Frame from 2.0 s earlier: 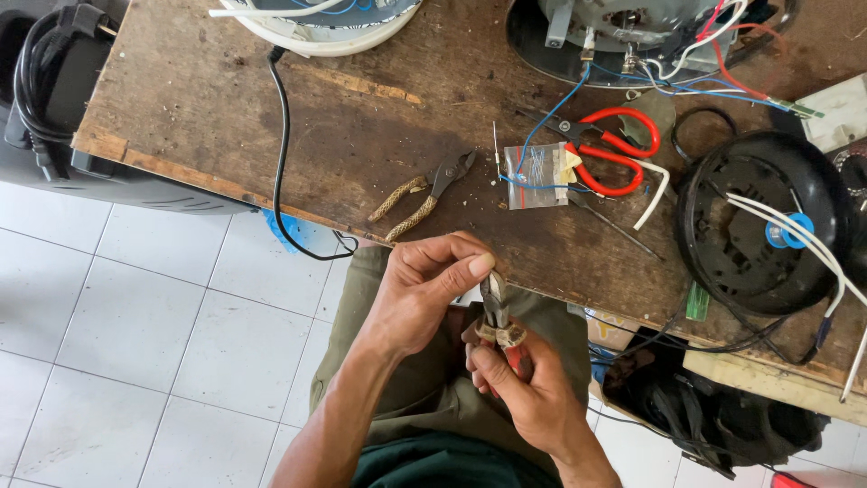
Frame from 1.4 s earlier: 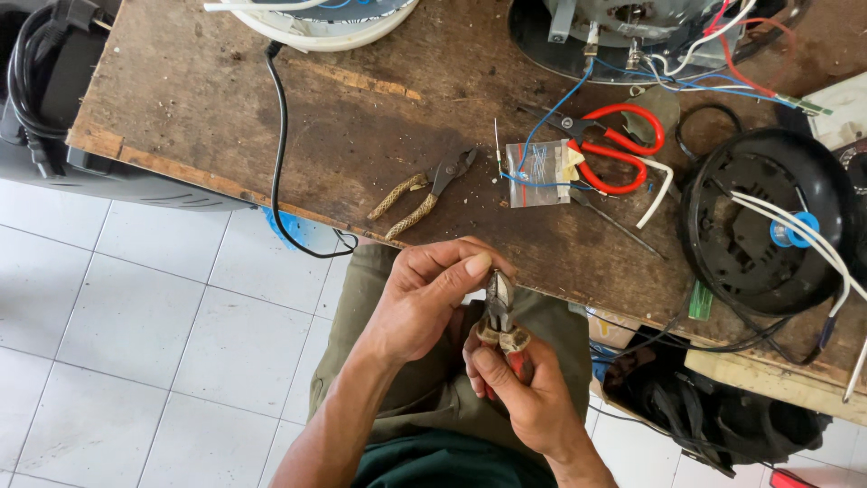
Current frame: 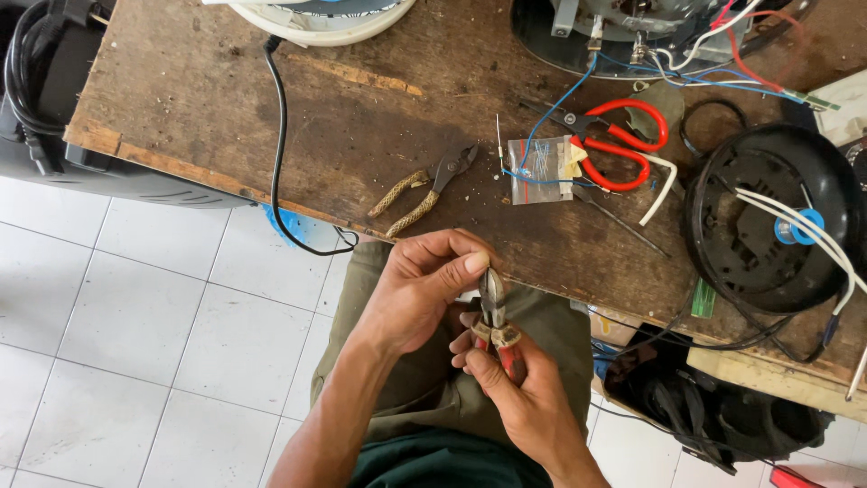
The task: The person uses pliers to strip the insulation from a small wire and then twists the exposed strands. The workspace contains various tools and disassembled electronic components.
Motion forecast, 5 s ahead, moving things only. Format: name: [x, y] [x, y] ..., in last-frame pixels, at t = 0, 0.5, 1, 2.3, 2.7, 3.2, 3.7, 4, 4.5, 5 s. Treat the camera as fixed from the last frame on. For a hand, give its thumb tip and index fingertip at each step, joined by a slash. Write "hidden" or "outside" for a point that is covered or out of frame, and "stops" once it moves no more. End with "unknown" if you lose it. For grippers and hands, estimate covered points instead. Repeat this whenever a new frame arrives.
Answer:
red-handled cutting pliers: [496, 332] [496, 333] [490, 334] [498, 337] [497, 336] [501, 333] [509, 321] [511, 318] [495, 303] [487, 302]
left hand: [482, 259]/[486, 274] [489, 264]/[486, 277] [477, 270]/[496, 273] [488, 276]/[497, 273] [490, 280]/[497, 278] [488, 279]/[501, 279] [481, 274]/[500, 267] [480, 271]/[502, 264] [520, 318]/[499, 330] [505, 313]/[490, 322]
right hand: [474, 352]/[467, 347] [475, 349]/[464, 344] [467, 347]/[462, 360] [480, 361]/[458, 361] [470, 352]/[462, 362] [473, 338]/[480, 334] [498, 323]/[534, 298] [497, 323]/[525, 301] [466, 340]/[490, 335] [462, 371]/[461, 369]

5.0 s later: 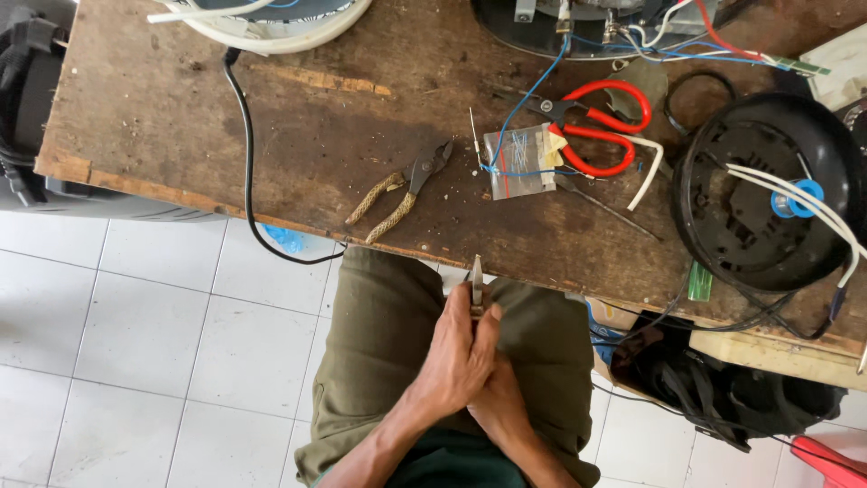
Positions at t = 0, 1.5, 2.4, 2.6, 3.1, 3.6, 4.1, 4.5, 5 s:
thin dark metal rod: [614, 211] [498, 275] hidden hidden [502, 277] [492, 280] [497, 276] [500, 273] [505, 270]
right hand: [457, 368]/[457, 366] [518, 292]/[501, 273] [509, 301]/[492, 276] [499, 299]/[490, 271] [514, 285]/[504, 263] [516, 297]/[503, 277] [511, 291]/[495, 282] [494, 306]/[495, 274] [518, 285]/[508, 268]

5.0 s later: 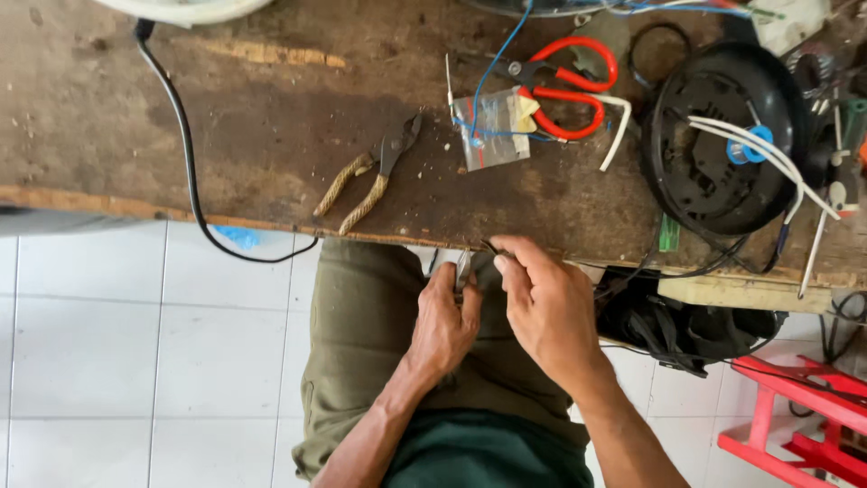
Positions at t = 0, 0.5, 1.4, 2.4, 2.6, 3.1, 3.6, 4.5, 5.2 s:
red-handled cutting pliers: [462, 278] [461, 277] [462, 273] [460, 275] [460, 278] [463, 279] [488, 219] [512, 285] [499, 301]
tiny wire piece: hidden hidden hidden hidden hidden hidden hidden [487, 204] [457, 205]
thin dark metal rod: [489, 247] hidden hidden hidden hidden hidden [584, 167] stops
left hand: [469, 286]/[465, 291] [465, 284]/[459, 289] [469, 284]/[461, 291] [466, 286]/[456, 290] [469, 290]/[459, 294] [479, 284]/[473, 298] [524, 220]/[494, 242] [480, 206]/[492, 205] [449, 203]/[459, 220]
right hand: [503, 259]/[491, 244] [500, 268]/[474, 256] [488, 266]/[474, 246] [490, 268]/[474, 255] [488, 283]/[471, 253] [547, 199]/[535, 178] [472, 318]/[505, 227] [519, 330]/[468, 307] [511, 360]/[463, 308]

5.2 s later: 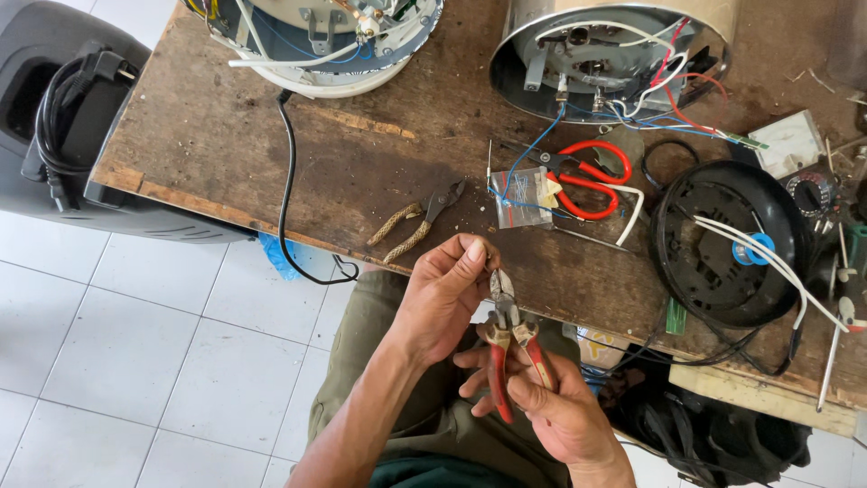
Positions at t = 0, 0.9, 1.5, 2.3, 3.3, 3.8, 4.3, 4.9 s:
red-handled cutting pliers: [509, 331] [547, 309] [549, 251] [559, 239] stops
tiny wire piece: [486, 251] [467, 247] [465, 250] [499, 272] [500, 269] [498, 271] [503, 277] [503, 276]
left hand: [480, 248]/[486, 263] [464, 245]/[463, 255] [459, 248]/[472, 241] [496, 264]/[493, 259] [497, 269]/[492, 244] [493, 271]/[491, 247] [504, 275]/[508, 276] [495, 280]/[502, 275]
right hand: [513, 384]/[478, 339] [540, 357]/[522, 317] [530, 282]/[568, 234] [501, 271]/[503, 272] [505, 269]/[503, 260] [503, 272]/[504, 268] [508, 279]/[507, 271] [511, 273]/[510, 268]

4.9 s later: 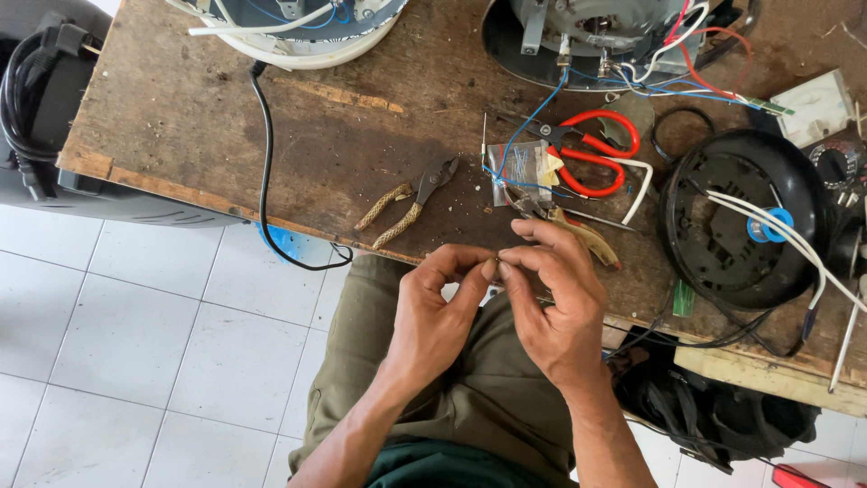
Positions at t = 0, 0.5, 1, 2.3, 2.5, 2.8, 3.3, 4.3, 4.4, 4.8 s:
tiny wire piece: [497, 260] [497, 261] [496, 264] [494, 266] [493, 263] [489, 266] [489, 273] [523, 195] [527, 196] [521, 190]
left hand: [488, 265]/[496, 260] [489, 264]/[493, 267] [488, 267]/[493, 268] [487, 268]/[488, 263] [481, 267]/[487, 265] [476, 265]/[482, 271] [485, 272]/[487, 284] [513, 195]/[526, 188] [520, 195]/[531, 189] [498, 169]/[522, 155]
right hand: [505, 258]/[503, 252] [505, 260]/[502, 254] [505, 263]/[497, 254] [503, 263]/[497, 254] [504, 269]/[498, 260] [503, 277]/[497, 268] [502, 275]/[491, 264] [539, 250]/[536, 242] [540, 254]/[536, 246] [507, 243]/[503, 244]

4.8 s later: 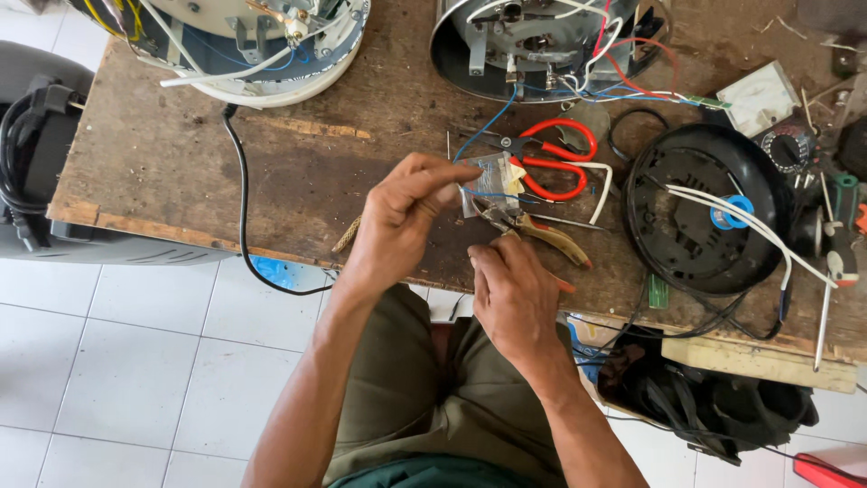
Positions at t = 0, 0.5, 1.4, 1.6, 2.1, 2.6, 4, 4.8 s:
tiny wire piece: [479, 202] [473, 196] [452, 164] [465, 172] [497, 206] [494, 216] stops
blue wire with white-tipped lead: [463, 148] [472, 147] [466, 134] [471, 137] [476, 156] [476, 163] [472, 160] [463, 163]
left hand: [454, 185]/[474, 171] [465, 196]/[477, 188] [443, 167]/[446, 157] [460, 177]/[461, 167] [489, 207]/[496, 201] [486, 218]/[494, 213] [489, 212]/[495, 210] [482, 217]/[488, 215]
right hand: [478, 254]/[475, 255] [499, 255]/[483, 247] [452, 168]/[456, 171] [467, 176]/[468, 166] [539, 213]/[519, 201] [514, 215]/[502, 213] [501, 217]/[499, 216] [500, 213]/[494, 217]

